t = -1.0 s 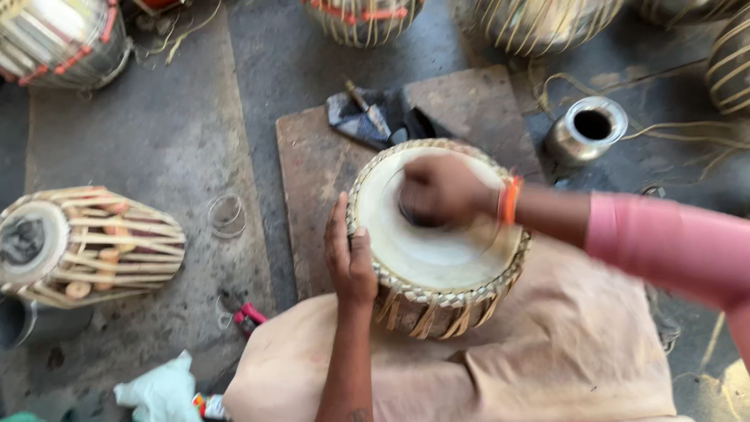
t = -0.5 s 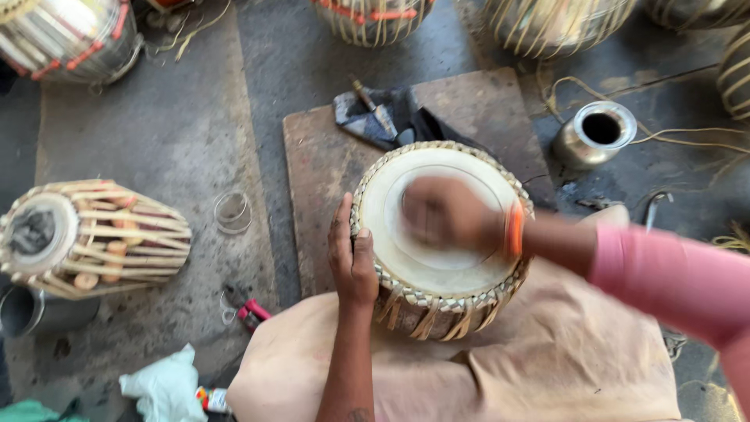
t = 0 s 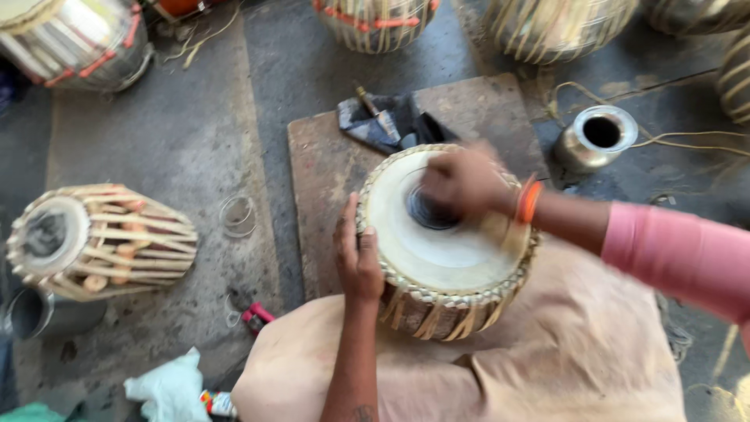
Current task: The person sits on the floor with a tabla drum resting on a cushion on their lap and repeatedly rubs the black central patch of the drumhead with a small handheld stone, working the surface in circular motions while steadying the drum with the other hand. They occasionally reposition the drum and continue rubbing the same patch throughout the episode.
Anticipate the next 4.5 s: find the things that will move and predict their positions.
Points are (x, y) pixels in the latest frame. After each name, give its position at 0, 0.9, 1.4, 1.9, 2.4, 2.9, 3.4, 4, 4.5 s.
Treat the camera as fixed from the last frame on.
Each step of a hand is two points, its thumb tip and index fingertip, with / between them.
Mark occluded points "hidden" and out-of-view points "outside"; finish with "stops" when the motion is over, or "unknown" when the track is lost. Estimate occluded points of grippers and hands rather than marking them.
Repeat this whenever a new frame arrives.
wooden tabla drum with cream head and black patch: (446, 238) (447, 239) (445, 235) (445, 236) (450, 228) (442, 233) (444, 233) (438, 232) (420, 247)
small rubbing stone: (441, 189) (439, 167) (398, 209) (389, 165) (379, 197) (389, 159) (378, 219) (438, 170) (396, 267)
left hand: (369, 230)/(353, 196) (368, 227)/(353, 193) (368, 226)/(352, 194) (367, 216)/(354, 188) (361, 218)/(353, 187) (358, 220)/(352, 189) (360, 223)/(350, 193) (351, 222)/(346, 191) (336, 253)/(330, 220)
right hand: (426, 177)/(439, 177) (410, 186)/(424, 184) (386, 193)/(395, 189) (368, 174)/(387, 165) (362, 182)/(367, 167) (359, 174)/(375, 170) (381, 199)/(368, 187) (414, 188)/(418, 182) (397, 260)/(392, 251)

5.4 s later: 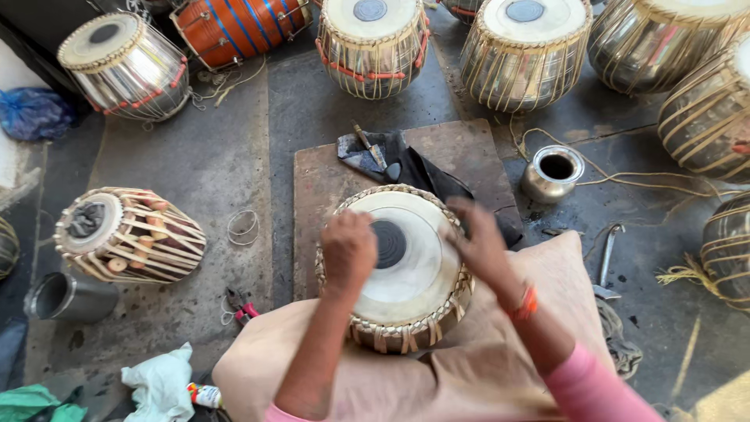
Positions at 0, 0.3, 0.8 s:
small rubbing stone: (350, 240) (379, 238) (371, 199)
left hand: (375, 233)/(374, 222) (389, 212)/(391, 208) (394, 203)/(403, 199)
right hand: (432, 230)/(438, 200) (441, 241)/(442, 215) (457, 236)/(447, 214)

